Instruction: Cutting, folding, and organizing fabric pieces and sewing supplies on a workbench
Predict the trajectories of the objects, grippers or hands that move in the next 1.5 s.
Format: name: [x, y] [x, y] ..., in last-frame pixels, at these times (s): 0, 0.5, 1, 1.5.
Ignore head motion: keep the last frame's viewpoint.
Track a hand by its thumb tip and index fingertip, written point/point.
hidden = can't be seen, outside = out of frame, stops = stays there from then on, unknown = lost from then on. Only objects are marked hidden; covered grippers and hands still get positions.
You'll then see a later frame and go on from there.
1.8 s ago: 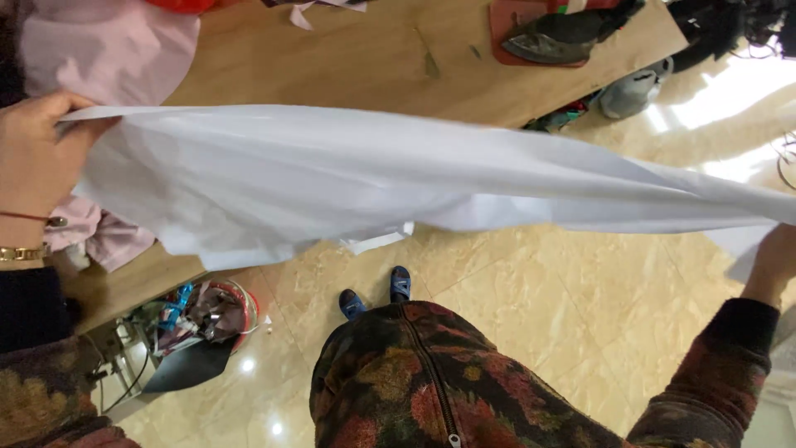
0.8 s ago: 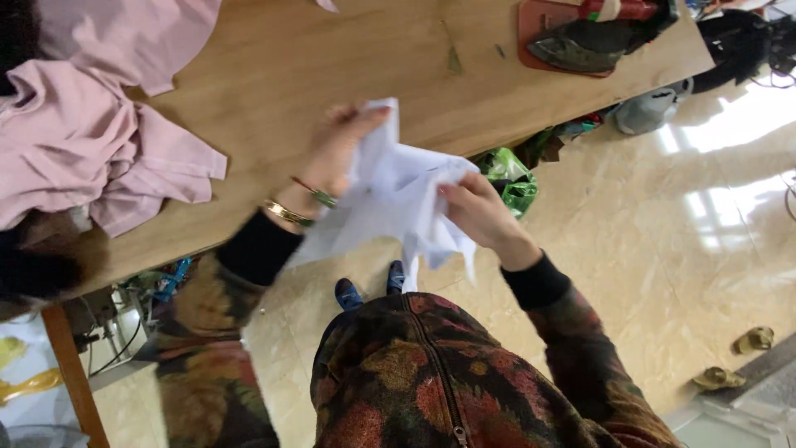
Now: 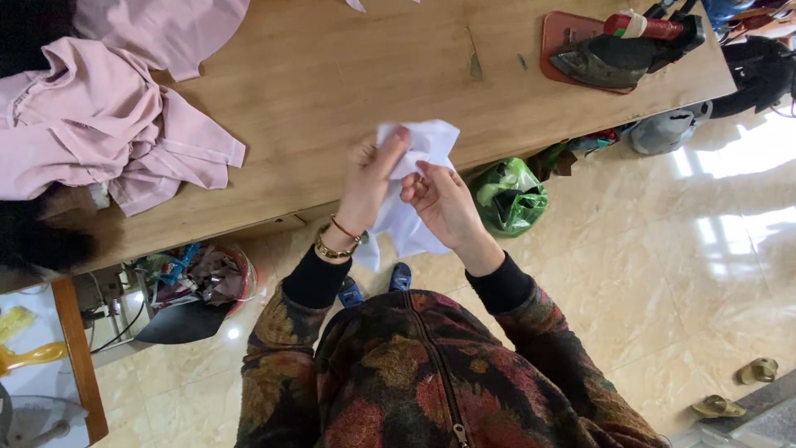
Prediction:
white fabric sheet: [410, 180] [399, 206] [354, 186] [318, 162]
left hand: [409, 138]/[411, 157] [395, 155]/[405, 141] [352, 105]/[372, 93] unknown
right hand: [423, 164]/[423, 175] [426, 159]/[405, 174] [411, 176]/[394, 175] [517, 178]/[497, 167]

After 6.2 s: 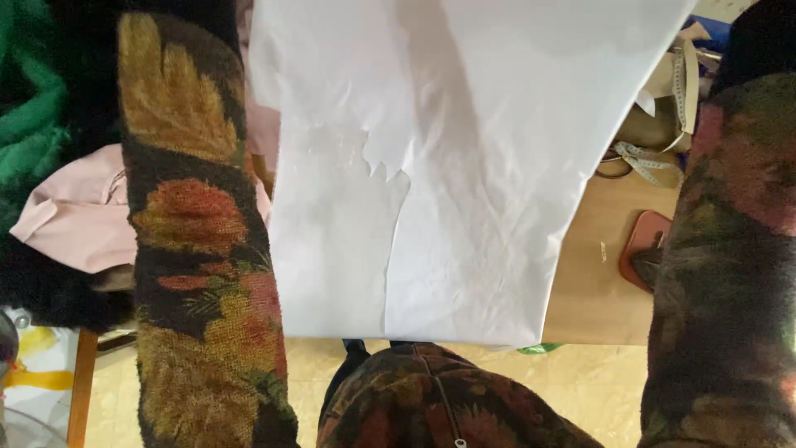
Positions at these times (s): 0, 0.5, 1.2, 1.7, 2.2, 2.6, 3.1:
white fabric sheet: hidden hidden [433, 224] [407, 234] [399, 257] [404, 237] [409, 233]

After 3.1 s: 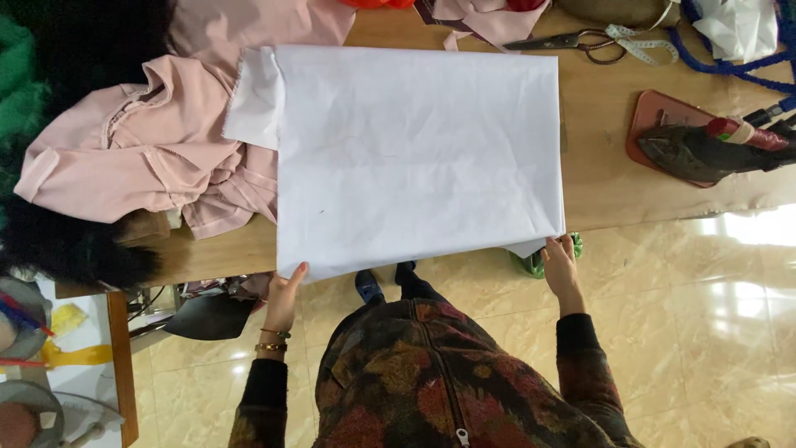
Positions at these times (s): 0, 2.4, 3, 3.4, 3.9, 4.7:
white fabric sheet: [413, 156] [394, 127] [409, 134] [442, 127] [393, 119] [380, 125]
left hand: [303, 267]/[299, 281] [517, 61]/[536, 43] [463, 146]/[452, 112] [443, 152]/[430, 120] [334, 115]/[366, 120] [327, 135]/[293, 100]
right hand: [549, 238]/[556, 230] [565, 137]/[552, 144] [557, 150]/[558, 151] [585, 130]/[596, 131] [366, 166]/[355, 139] [430, 172]/[430, 147]

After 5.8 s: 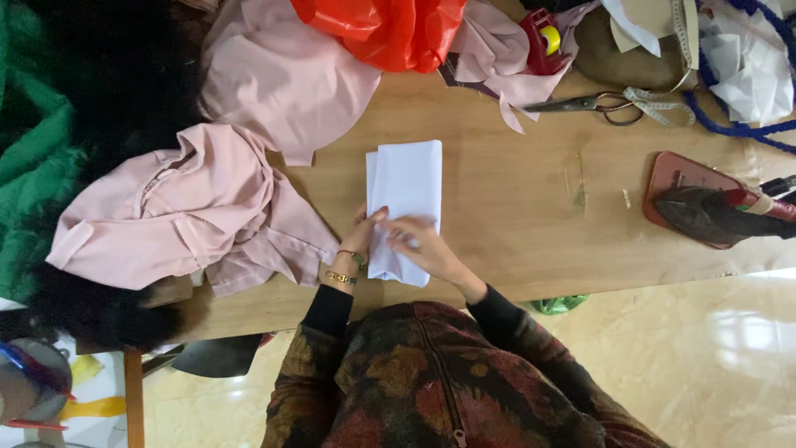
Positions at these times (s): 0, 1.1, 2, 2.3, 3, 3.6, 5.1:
white fabric sheet: [404, 205] outside hidden hidden hidden hidden hidden
long irregular pink fabric scrap: [504, 65] [500, 60] [507, 133] [493, 146] [488, 134] [497, 138] [507, 138]
large tailor's scissors: [591, 103] [591, 103] [591, 103] [591, 103] [581, 107] [609, 92] [577, 262]
white measuring tape: [657, 107] [657, 107] [657, 107] [657, 107] [671, 139] [649, 123] [649, 123]
left hand: [390, 206]/[385, 200] [438, 218]/[428, 203] [433, 216]/[424, 211] [350, 203]/[341, 207] [408, 169]/[392, 173] [373, 197]/[357, 199] [396, 225]/[372, 201]
right hand: [392, 243]/[389, 223] [520, 93]/[519, 80] [476, 200]/[472, 188] [609, 113]/[606, 89] [595, 129]/[602, 112] [593, 140]/[600, 125] [586, 245]/[572, 284]

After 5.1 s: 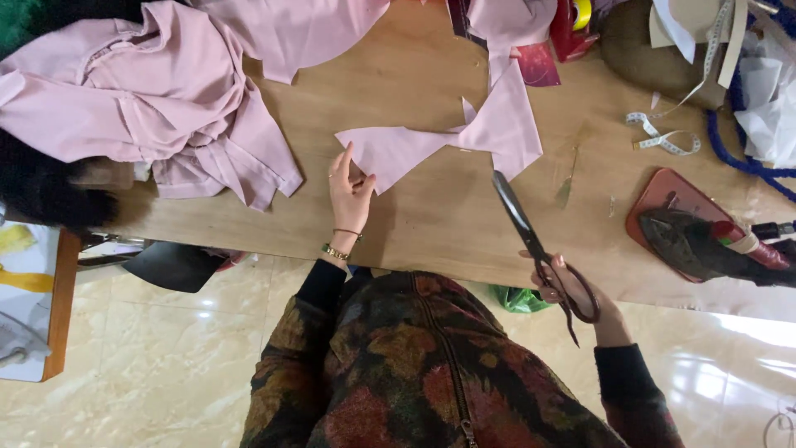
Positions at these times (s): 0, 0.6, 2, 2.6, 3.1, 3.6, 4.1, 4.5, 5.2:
large tailor's scissors: [539, 253] [429, 216] [417, 217] [405, 209] [393, 209] [397, 212] [433, 213] [428, 216] [449, 193]
left hand: [372, 177]/[352, 144] [383, 185]/[382, 170] [361, 199]/[346, 168] [355, 204]/[340, 170] [355, 204]/[339, 171] [354, 202]/[338, 172] [347, 165]/[336, 164] [361, 143]/[341, 121] [348, 144]/[333, 127]
right hand: [554, 240]/[530, 277] [442, 209]/[437, 245] [429, 205]/[433, 245] [414, 210]/[411, 225] [400, 211]/[401, 224] [401, 213]/[405, 222] [446, 212]/[445, 234] [442, 216]/[438, 240] [454, 194]/[446, 210]

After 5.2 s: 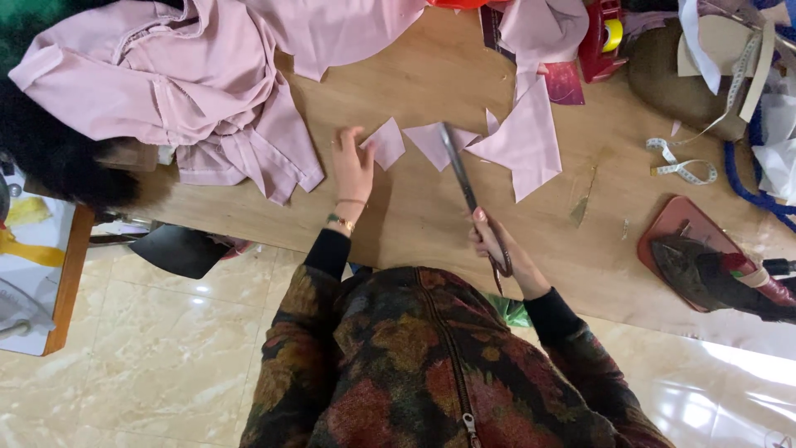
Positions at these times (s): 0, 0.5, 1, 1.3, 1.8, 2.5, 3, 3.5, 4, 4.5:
large tailor's scissors: [473, 203] [458, 217] [446, 210] [443, 210] [444, 210] [451, 210] [452, 214] stops
left hand: [374, 146]/[362, 128] [390, 185]/[385, 161] [383, 182]/[384, 167] [393, 182]/[388, 163] [405, 202]/[391, 169] [394, 198]/[388, 168] [387, 193]/[383, 167] [410, 203]/[393, 166] [408, 204]/[392, 169] [395, 198]/[389, 170]
right hand: [476, 204]/[465, 219] [481, 213]/[467, 252] [459, 205]/[449, 236] [452, 209]/[445, 234] [449, 206]/[451, 231] [455, 213]/[464, 230] [458, 215]/[464, 234] [454, 218]/[457, 239] [451, 211]/[452, 232] [456, 221]/[449, 237]

